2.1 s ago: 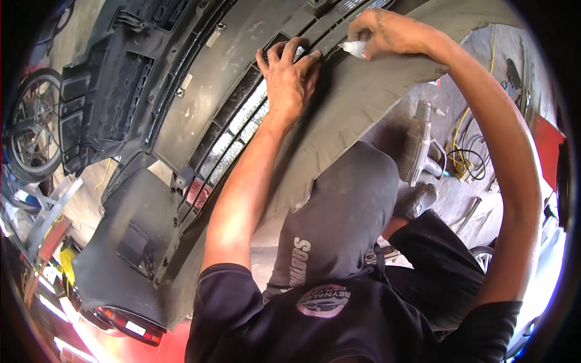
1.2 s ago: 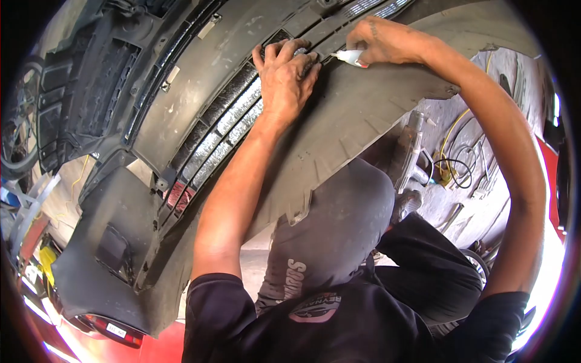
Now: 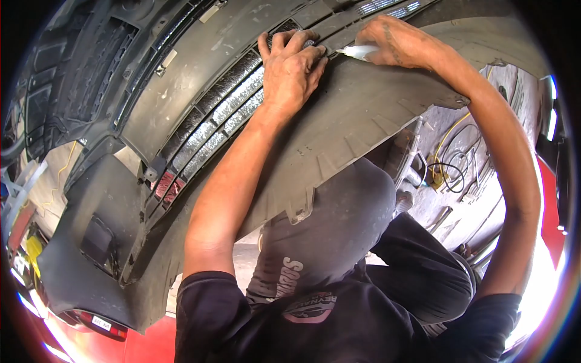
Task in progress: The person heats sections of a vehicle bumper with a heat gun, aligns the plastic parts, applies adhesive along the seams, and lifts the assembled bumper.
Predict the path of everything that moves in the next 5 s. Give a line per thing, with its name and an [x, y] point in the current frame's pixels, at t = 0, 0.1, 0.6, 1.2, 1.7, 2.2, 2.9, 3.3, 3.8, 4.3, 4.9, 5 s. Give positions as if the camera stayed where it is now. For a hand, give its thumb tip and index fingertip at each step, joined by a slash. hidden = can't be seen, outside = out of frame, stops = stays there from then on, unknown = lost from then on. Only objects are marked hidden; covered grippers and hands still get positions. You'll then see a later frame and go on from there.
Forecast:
small white glue bottle: [360, 53] [360, 52] [359, 51] [359, 52] [360, 52] [368, 33] [462, 120] [444, 114] stops
right hand: [375, 56]/[365, 41] [375, 56]/[365, 40] [375, 56]/[364, 40] [376, 55]/[364, 39] [376, 58]/[366, 42] [377, 40]/[370, 26] [454, 119]/[459, 117] [441, 118]/[447, 111] [446, 89]/[444, 81] [444, 86]/[443, 83] [417, 71]/[418, 49] [364, 58]/[355, 34]

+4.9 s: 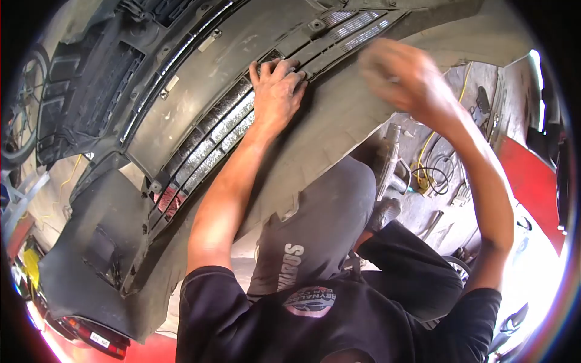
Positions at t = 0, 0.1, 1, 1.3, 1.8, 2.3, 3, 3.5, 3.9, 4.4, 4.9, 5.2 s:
right hand: [373, 83]/[372, 65] [334, 79]/[326, 59] [319, 75]/[321, 69] [318, 76]/[320, 69] [321, 73]/[320, 70] [316, 73]/[320, 69] [324, 67]/[322, 65] [348, 68]/[335, 59] [460, 118]/[457, 103] [428, 152]/[426, 143] [422, 156]/[420, 149] [426, 151]/[423, 143]

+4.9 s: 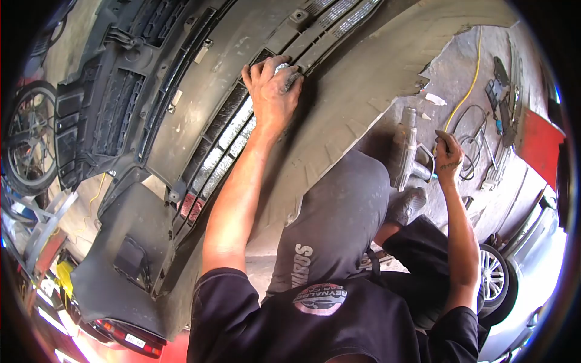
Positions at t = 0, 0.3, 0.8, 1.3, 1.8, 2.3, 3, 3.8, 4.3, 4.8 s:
small white glue bottle: [435, 99] [435, 99] [435, 99] [461, 96] [335, 49] [323, 69] [319, 71] [317, 70] [324, 62] [479, 84]
right hand: [441, 140]/[438, 132] [444, 134]/[440, 125] [437, 122]/[445, 109] [460, 101]/[462, 94] [347, 54]/[332, 36] [336, 70]/[327, 57] [332, 73]/[324, 61] [332, 72]/[327, 60] [339, 60]/[324, 49] [474, 95]/[480, 82]

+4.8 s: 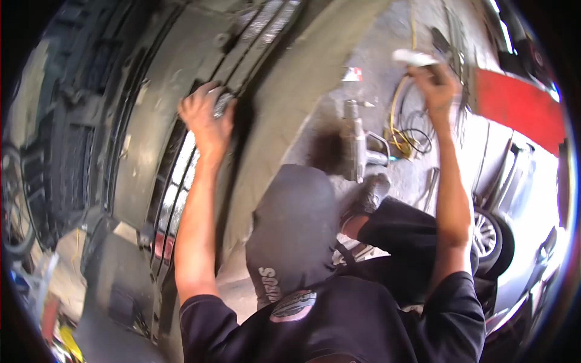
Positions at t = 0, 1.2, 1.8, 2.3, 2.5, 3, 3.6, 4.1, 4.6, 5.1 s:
small white glue bottle: [413, 58] [373, 88] stops
right hand: [410, 71]/[414, 55] [373, 62]/[368, 57] [379, 60]/[382, 57] [246, 91]/[236, 76] [243, 88]/[240, 81] [237, 92]/[236, 87] [240, 94]/[236, 88] [238, 91]/[239, 87] [239, 91]/[239, 88] [243, 88]/[235, 84]

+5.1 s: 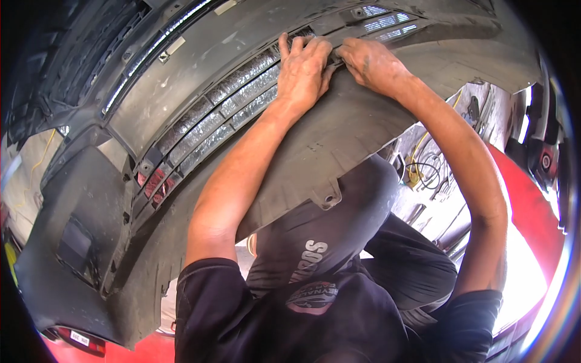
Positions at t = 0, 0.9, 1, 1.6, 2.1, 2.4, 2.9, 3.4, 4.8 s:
left hand: [330, 67]/[330, 48] [333, 69]/[335, 50] [333, 68]/[335, 50] [322, 75]/[324, 48] [322, 75]/[323, 49] [323, 74]/[320, 50] [323, 74]/[319, 50] stops
right hand: [349, 64]/[345, 56] [471, 138]/[471, 130] [466, 140]/[466, 132] [440, 150]/[439, 145] [429, 122]/[431, 116] [425, 103]/[427, 95] [425, 98]/[425, 91] [426, 100]/[426, 97] [348, 60]/[349, 53]

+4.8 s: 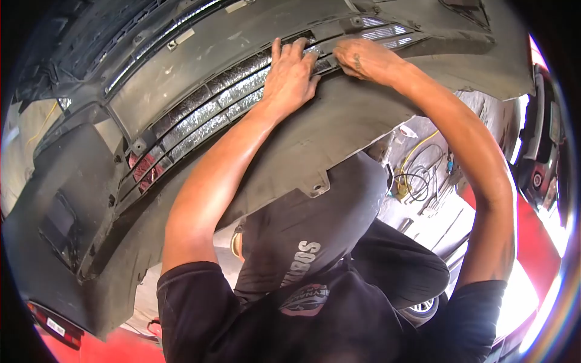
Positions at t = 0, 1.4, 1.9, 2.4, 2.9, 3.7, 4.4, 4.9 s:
right hand: [343, 65]/[345, 57] [345, 68]/[345, 64] [353, 61]/[349, 56] [470, 121]/[472, 116] [418, 113]/[420, 106] [450, 125]/[451, 122] [349, 65]/[351, 60] [348, 64]/[349, 60]

